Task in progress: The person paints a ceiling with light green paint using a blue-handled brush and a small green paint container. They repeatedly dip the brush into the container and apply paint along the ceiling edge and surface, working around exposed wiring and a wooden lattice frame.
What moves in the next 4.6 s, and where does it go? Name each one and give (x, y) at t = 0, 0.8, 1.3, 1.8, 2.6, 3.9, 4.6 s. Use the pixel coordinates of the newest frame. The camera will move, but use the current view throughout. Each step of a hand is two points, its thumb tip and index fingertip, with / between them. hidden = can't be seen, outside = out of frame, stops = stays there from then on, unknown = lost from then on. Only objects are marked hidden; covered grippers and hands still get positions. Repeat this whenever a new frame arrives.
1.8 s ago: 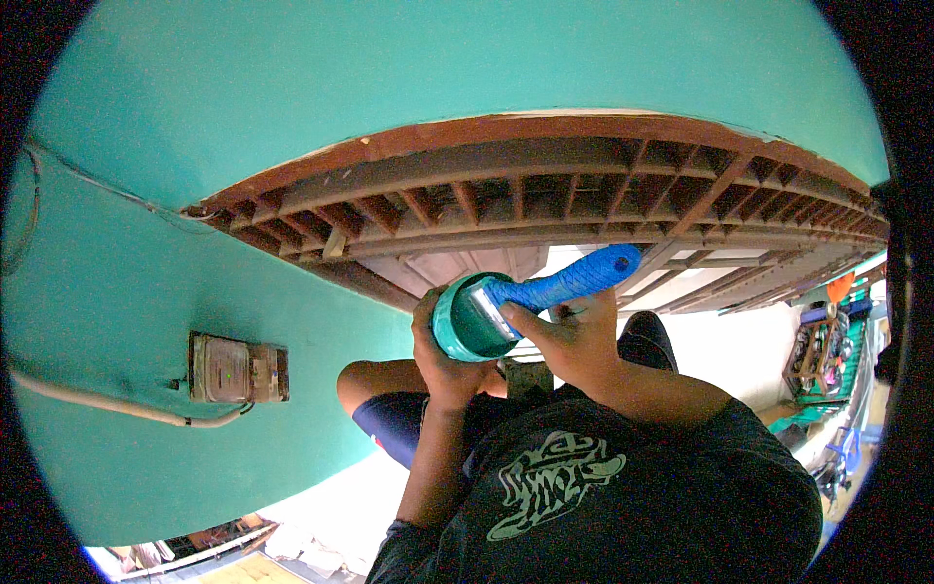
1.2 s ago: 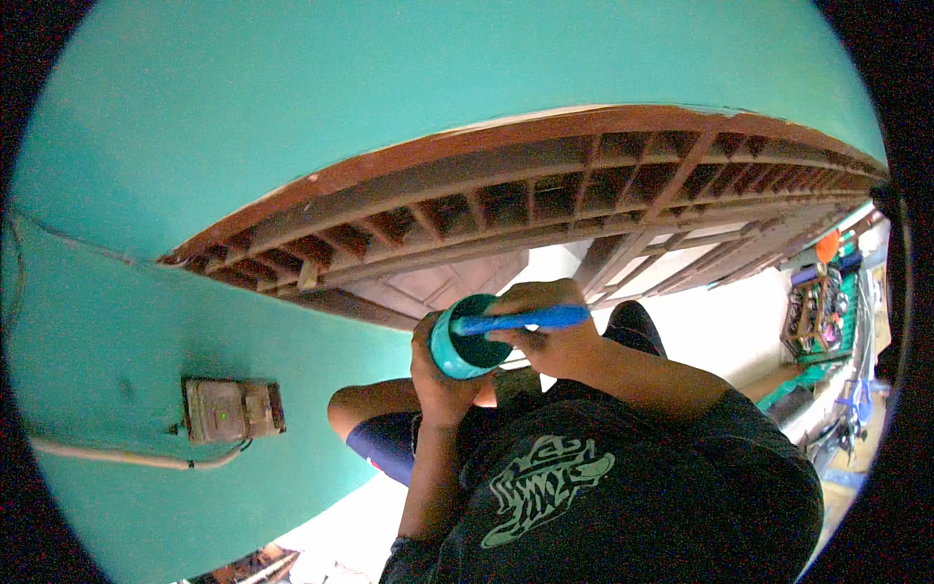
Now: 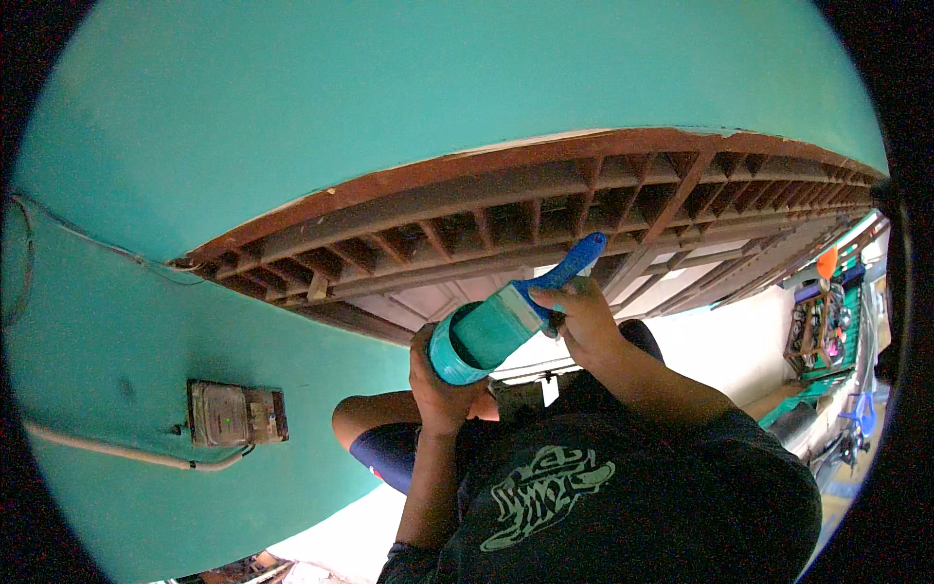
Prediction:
blue-handled paintbrush: (530, 298) (511, 255) outside hidden hidden hidden (106, 183)
small green paint container: (464, 345) (439, 305) (391, 286) (374, 294) (362, 299) (353, 298) (354, 302)
left hand: (487, 362)/(434, 328) (474, 330)/(413, 290) (418, 305)/(373, 290) (403, 310)/(359, 305) (390, 314)/(347, 307) (379, 310)/(340, 305) (382, 311)/(341, 311)
right hand: (531, 293)/(537, 286) (512, 259)/(511, 242) outside unknown

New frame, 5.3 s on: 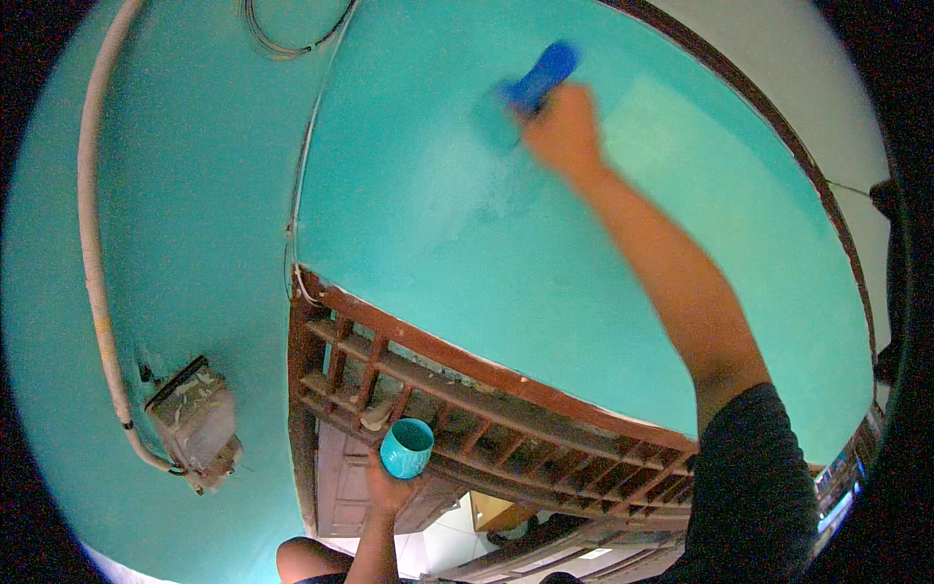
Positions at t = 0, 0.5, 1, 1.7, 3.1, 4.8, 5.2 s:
blue-handled paintbrush: (525, 95) (412, 348) (592, 95) (677, 42) (698, 60) (691, 123) (635, 188)
right hand: (510, 117)/(529, 116) (429, 328)/(431, 315) (594, 106)/(597, 89) (660, 59)/(670, 53) (680, 78)/(687, 66) (675, 140)/(680, 128) (640, 190)/(631, 166)

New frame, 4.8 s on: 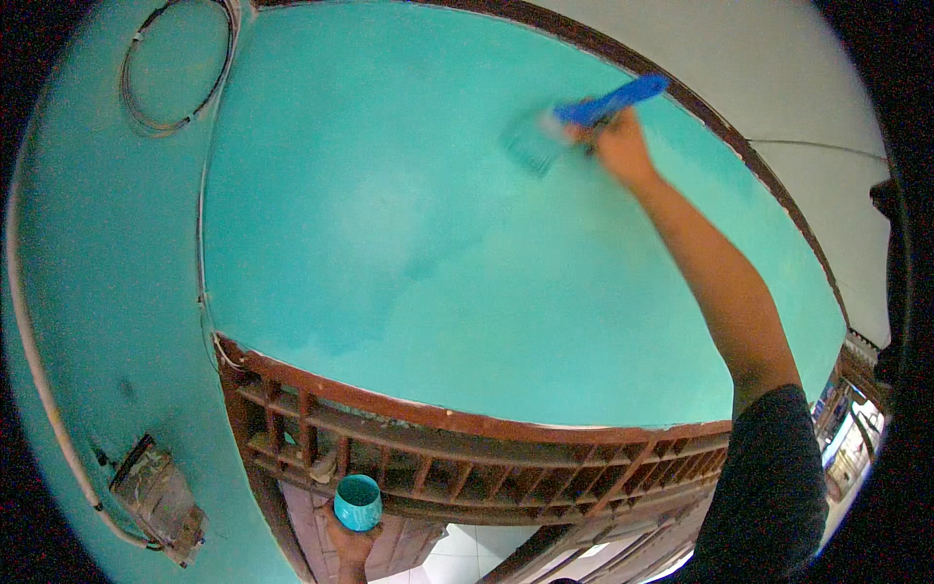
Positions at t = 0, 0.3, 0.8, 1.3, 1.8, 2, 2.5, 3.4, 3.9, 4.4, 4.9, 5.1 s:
blue-handled paintbrush: (575, 117) (523, 198) (581, 112) (363, 355) (344, 355) (317, 391) (286, 317) (395, 470) (550, 542) (544, 537) (557, 519) (570, 505)
small green paint container: (358, 502) (355, 499) (352, 501) (351, 501) (346, 495) (347, 497) (341, 493) (350, 505) (399, 517) (456, 541) (472, 552) (491, 542)
left hand: (383, 523)/(341, 498) (383, 522)/(340, 495) (378, 525)/(337, 497) (374, 519)/(335, 498) (374, 515)/(330, 491) (373, 517)/(328, 493) (364, 511)/(324, 492) (376, 522)/(335, 496) (423, 535)/(377, 508) (474, 561)/(434, 533) (488, 575)/(450, 546) (502, 555)/(470, 525)
right hand: (560, 138)/(564, 125) (529, 199)/(514, 176) (565, 119)/(574, 111) (363, 366)/(362, 350) (352, 346)/(343, 333) (326, 390)/(320, 374) (292, 302)/(292, 289) (398, 471)/(387, 451) (535, 547)/(538, 533) (530, 542)/(536, 528) (559, 525)/(565, 508) (572, 510)/(578, 492)

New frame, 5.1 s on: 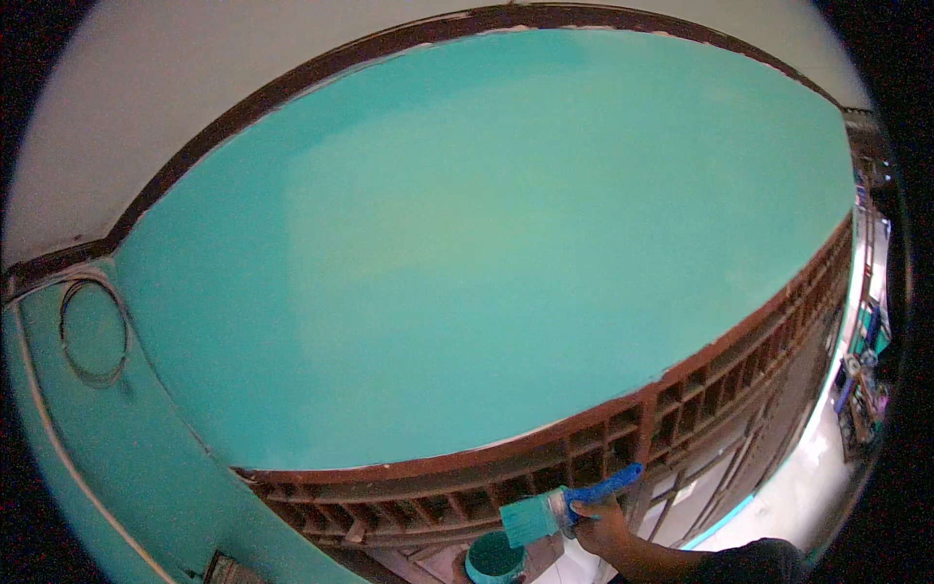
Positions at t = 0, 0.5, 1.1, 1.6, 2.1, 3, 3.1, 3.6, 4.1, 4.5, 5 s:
blue-handled paintbrush: (569, 504) (607, 466) (554, 526) (477, 542) (472, 549) (477, 550) (480, 547) (552, 516) (548, 519) (550, 525) (543, 531)
small green paint container: (495, 559) (505, 524) (517, 552) (474, 547) (472, 552) (483, 549) (483, 550) (508, 550) (514, 545) (515, 548) (514, 553)
left hand: (507, 570)/(472, 547) (535, 550)/(470, 510) (538, 565)/(482, 533) (508, 563)/(449, 528) (505, 566)/(447, 533) (513, 567)/(462, 533) (512, 566)/(461, 533) (529, 564)/(481, 534) (531, 559)/(486, 532) (528, 570)/(486, 537) (525, 572)/(489, 547)
right hand: (570, 510)/(579, 485) (613, 470)/(628, 436) (543, 543)/(536, 529) (507, 562)/(513, 550) (504, 564)/(508, 552) (505, 565)/(509, 553) (507, 562)/(504, 545) (544, 528)/(564, 494) (537, 530)/(549, 508) (539, 536)/(541, 517) (528, 542)/(536, 530)

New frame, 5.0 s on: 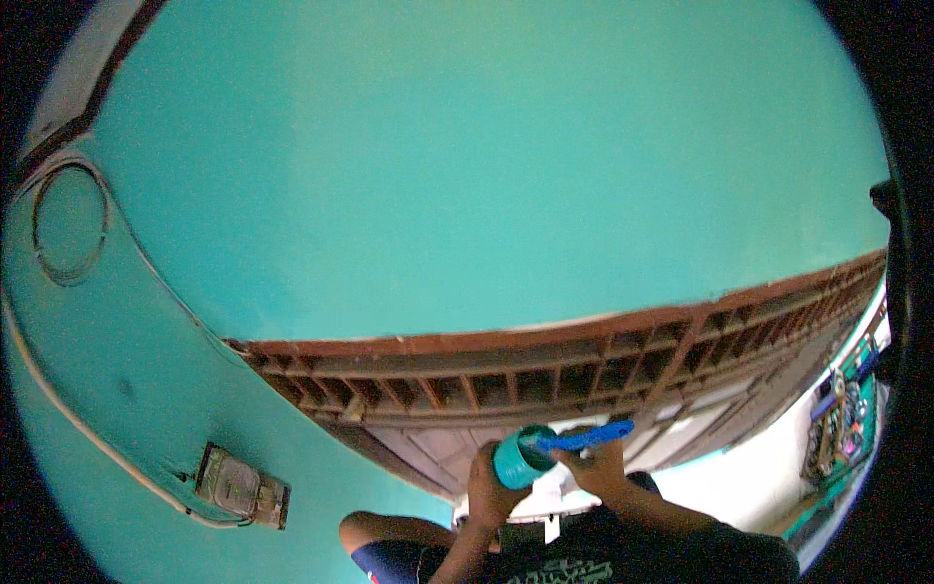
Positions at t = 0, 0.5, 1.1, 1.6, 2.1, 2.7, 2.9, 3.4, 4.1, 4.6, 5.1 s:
blue-handled paintbrush: (565, 442) (552, 428) (548, 408) (544, 398) (525, 411) (574, 104) outside (376, 291) (329, 315) outside (237, 113)
small green paint container: (524, 457) (506, 455) (491, 444) (469, 444) (481, 448) (447, 454) (444, 457) (442, 451) (431, 445) (427, 448) (435, 447)
left hand: (530, 480)/(500, 445) (522, 471)/(487, 434) (504, 466)/(465, 431) (487, 466)/(441, 435) (487, 470)/(449, 438) (472, 473)/(426, 451) (469, 476)/(423, 453) (469, 471)/(424, 449) (459, 464)/(413, 444) stops
right hand: (547, 453)/(557, 438) (549, 427)/(559, 407) (543, 422)/(556, 392) (544, 404)/(551, 373) (518, 426)/(530, 395) (579, 105)/(594, 78) outside (380, 289)/(362, 270) (339, 296)/(323, 275) outside (240, 149)/(258, 127)

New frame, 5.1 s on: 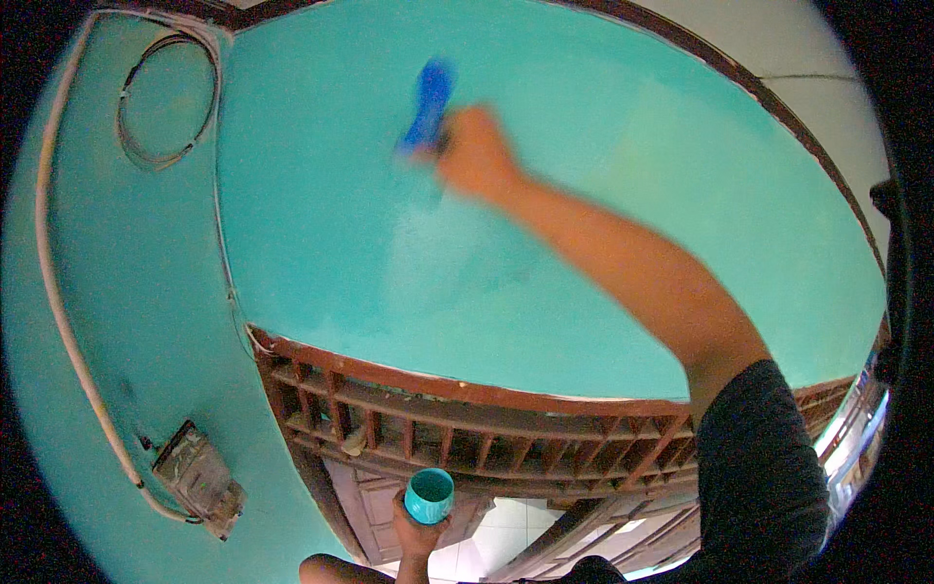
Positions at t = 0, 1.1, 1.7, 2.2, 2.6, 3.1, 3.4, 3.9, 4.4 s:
blue-handled paintbrush: (425, 131) (451, 309) (597, 178) (740, 90) (550, 324) (631, 208) (569, 286) (469, 390) (470, 217)
right hand: (413, 162)/(433, 154) (462, 303)/(446, 284) (600, 186)/(596, 157) (724, 84)/(733, 92) (552, 327)/(543, 302) (621, 219)/(618, 187) (547, 305)/(544, 287) (471, 389)/(464, 376) (474, 217)/(457, 195)

